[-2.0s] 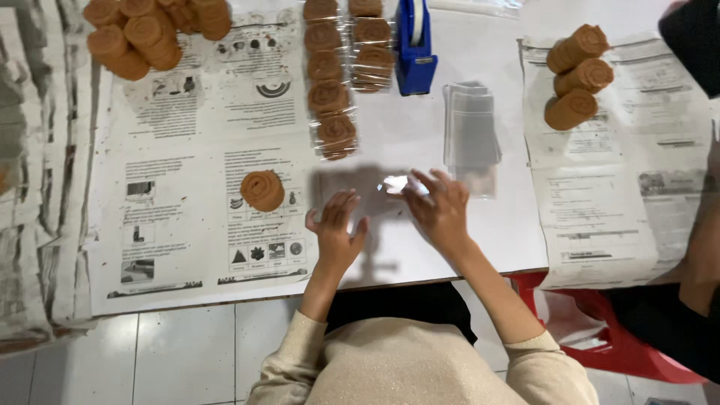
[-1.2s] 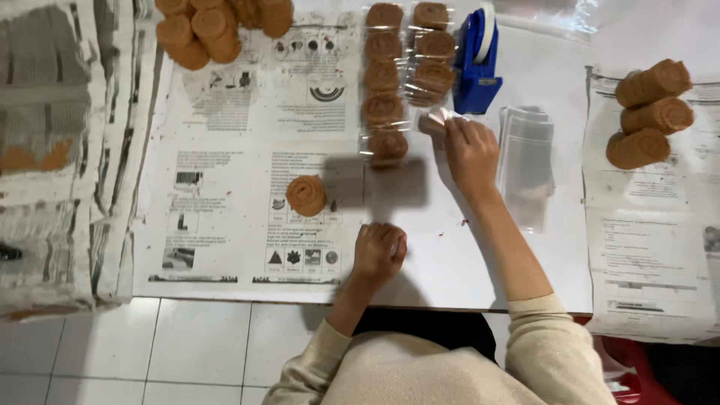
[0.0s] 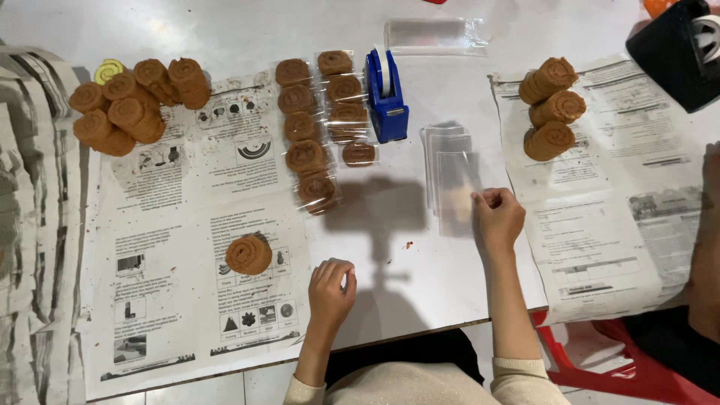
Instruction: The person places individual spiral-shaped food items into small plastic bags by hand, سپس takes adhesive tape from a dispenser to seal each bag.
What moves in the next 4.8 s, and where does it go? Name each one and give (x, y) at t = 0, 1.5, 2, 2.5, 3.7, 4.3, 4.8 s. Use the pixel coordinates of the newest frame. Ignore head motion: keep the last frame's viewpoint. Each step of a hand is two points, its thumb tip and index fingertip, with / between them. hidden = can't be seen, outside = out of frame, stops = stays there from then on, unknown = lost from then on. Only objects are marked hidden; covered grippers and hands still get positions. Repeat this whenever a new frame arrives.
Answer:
brown spiral snack: (245, 253) (245, 253) (242, 259) (295, 237) (347, 271) (342, 266) (344, 264)
clear plastic wrapper: (459, 194) (325, 274) (303, 288) (319, 284) (344, 273) (338, 265) (340, 262)
left hand: (352, 268)/(354, 271) (348, 300)/(346, 293) (334, 305)/(337, 296) (338, 304)/(337, 291) (340, 273)/(337, 270) (335, 265)/(321, 253) (352, 279)/(348, 265)
right hand: (474, 198)/(485, 200) (308, 261)/(299, 250) (255, 250)/(244, 256) (305, 244)/(291, 229) (368, 273)/(365, 267) (353, 280)/(345, 271) (363, 243)/(354, 237)

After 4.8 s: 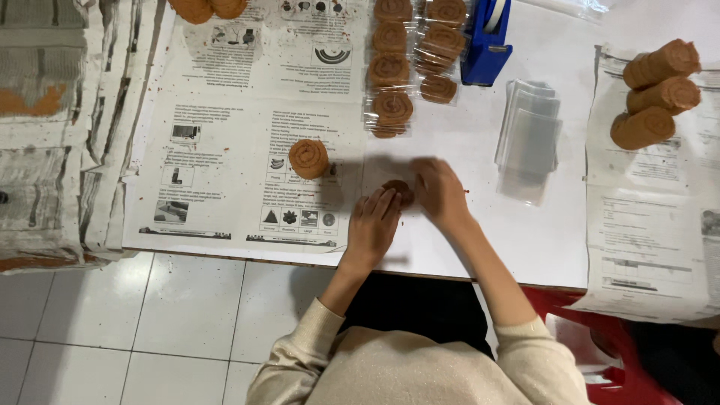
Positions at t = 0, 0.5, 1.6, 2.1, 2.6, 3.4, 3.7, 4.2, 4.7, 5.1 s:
brown spiral snack: (396, 194) (398, 194) (396, 193) (408, 188) (410, 184) (418, 186) (414, 181) (417, 181) (423, 179) (428, 179)
clear plastic wrapper: (396, 188) (396, 186) (395, 192) (407, 187) (410, 180) (418, 182) (415, 178) (416, 181) (423, 180) (429, 181)
left hand: (397, 212)/(400, 195) (396, 208)/(400, 194) (384, 203)/(394, 205) (397, 201)/(404, 201) (403, 199)/(410, 197) (402, 194)/(417, 192) (407, 190)/(419, 189) (401, 187)/(411, 182) (408, 188)/(412, 184) (416, 188)/(417, 186)
right hand: (421, 178)/(412, 170) (407, 174)/(403, 168) (403, 204)/(401, 199) (413, 202)/(415, 196) (418, 183)/(423, 181) (433, 170)/(433, 171) (422, 189)/(422, 186) (420, 195)/(419, 187) (502, 95)/(503, 85) (493, 48)/(493, 51)

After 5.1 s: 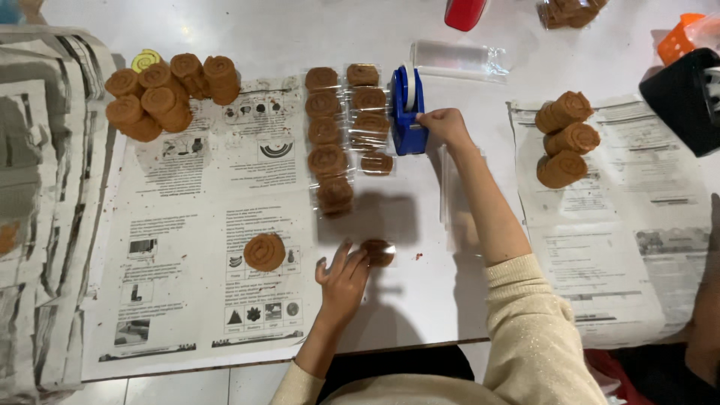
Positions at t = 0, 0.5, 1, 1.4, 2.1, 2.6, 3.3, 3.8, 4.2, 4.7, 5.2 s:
brown spiral snack: (377, 252) (377, 252) (376, 251) (374, 252) (376, 246) (373, 246) (371, 251) (394, 194) (373, 159) stops
clear plastic wrapper: (379, 252) (379, 252) (378, 251) (376, 252) (376, 246) (373, 246) (371, 251) (394, 193) (373, 159) stops
strip of clear tape: (413, 111) (412, 115) (418, 126) (402, 198) (378, 252) (374, 251) hidden hidden hidden hidden hidden
right hand: (417, 119)/(418, 120) (416, 120)/(423, 121) (418, 133)/(427, 127) (407, 199)/(409, 195) (381, 251)/(387, 250) (381, 250)/(389, 245) (376, 260)/(375, 254) (410, 195)/(410, 192) (376, 171)/(378, 161) (482, 202)/(494, 203) (495, 218)/(497, 221)

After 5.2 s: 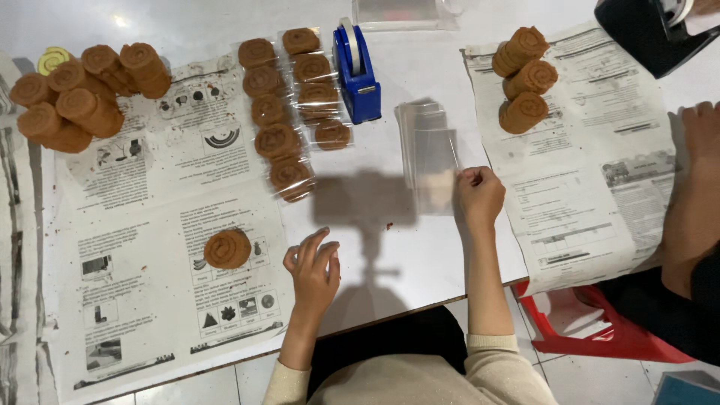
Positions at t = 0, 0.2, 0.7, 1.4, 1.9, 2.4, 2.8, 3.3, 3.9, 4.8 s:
brown spiral snack: (226, 249) (226, 249) (226, 249) (226, 249) (229, 249) (299, 228) (321, 242) (322, 247) stops
clear plastic wrapper: (436, 171) (437, 172) (330, 234) (309, 266) (303, 268) (310, 259) (323, 264) (328, 262) (326, 252) (325, 240)
left hand: (335, 251)/(338, 247) (332, 253)/(336, 247) (328, 285)/(320, 263) (329, 293)/(325, 286) (327, 293)/(324, 284) (328, 290)/(326, 284) (331, 290)/(329, 282) (332, 290)/(328, 281) (324, 266)/(325, 265) (318, 242)/(314, 240)
right hand: (462, 175)/(465, 177) (466, 172)/(466, 170) (344, 219)/(346, 209) (258, 251)/(217, 232) (241, 261)/(218, 240) (308, 245)/(291, 214) (332, 264)/(314, 233) (331, 268)/(316, 228) (349, 253)/(347, 253) (344, 232)/(343, 230)

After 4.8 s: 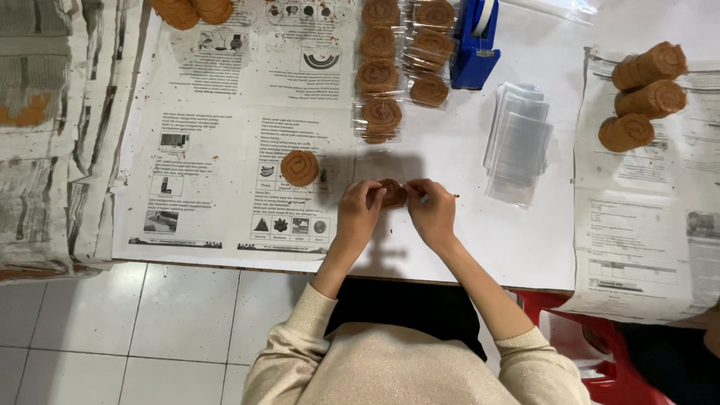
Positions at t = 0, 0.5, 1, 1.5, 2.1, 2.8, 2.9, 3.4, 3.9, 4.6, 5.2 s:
brown spiral snack: (390, 194) (388, 191) (387, 191) (388, 192) (386, 188) (386, 187) (390, 187) (415, 176) stops
clear plastic wrapper: (390, 189) (388, 186) (387, 185) (387, 182) (384, 186) (386, 187) (390, 187) (416, 176) stops
strip of clear tape: hidden hidden hidden hidden hidden hidden hidden hidden (476, 38) (479, 56) (480, 55)
left hand: (383, 189)/(379, 186) (384, 190)/(380, 185) (388, 212)/(389, 196) (388, 208)/(389, 195) (386, 205)/(384, 194) (381, 202)/(382, 197) (377, 202)/(383, 199) (400, 191)/(409, 185) (407, 191)/(412, 184) stops
right hand: (409, 189)/(409, 186) (392, 205)/(388, 200) (400, 188)/(396, 183) (398, 166)/(395, 155) (395, 196)/(391, 198) (395, 200)/(395, 199) (398, 199)/(399, 199) (498, 76)/(499, 66) (476, 39)/(482, 49) (477, 60)/(479, 68) (479, 62)/(479, 70)

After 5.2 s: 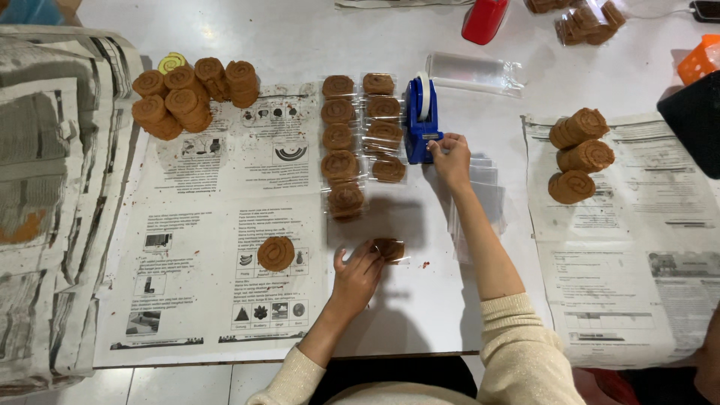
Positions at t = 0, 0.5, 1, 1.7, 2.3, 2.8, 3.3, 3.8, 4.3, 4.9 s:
brown spiral snack: (388, 250) (387, 248) (385, 248) (387, 251) (387, 254) (384, 255) (386, 171) stops
clear plastic wrapper: (390, 250) (388, 248) (385, 248) (387, 251) (387, 254) (384, 255) (384, 171) (388, 167) stops
strip of clear tape: (431, 137) (433, 153) (390, 254) (381, 250) hidden hidden hidden hidden hidden hidden
right hand: (431, 143)/(432, 149) (433, 152)/(434, 157) (394, 252)/(394, 256) (392, 253)/(392, 244) (390, 266)/(386, 257) (390, 259)/(384, 254) (391, 175)/(388, 168) (398, 176)/(411, 163) (388, 179)/(412, 157) (494, 226)/(506, 232)

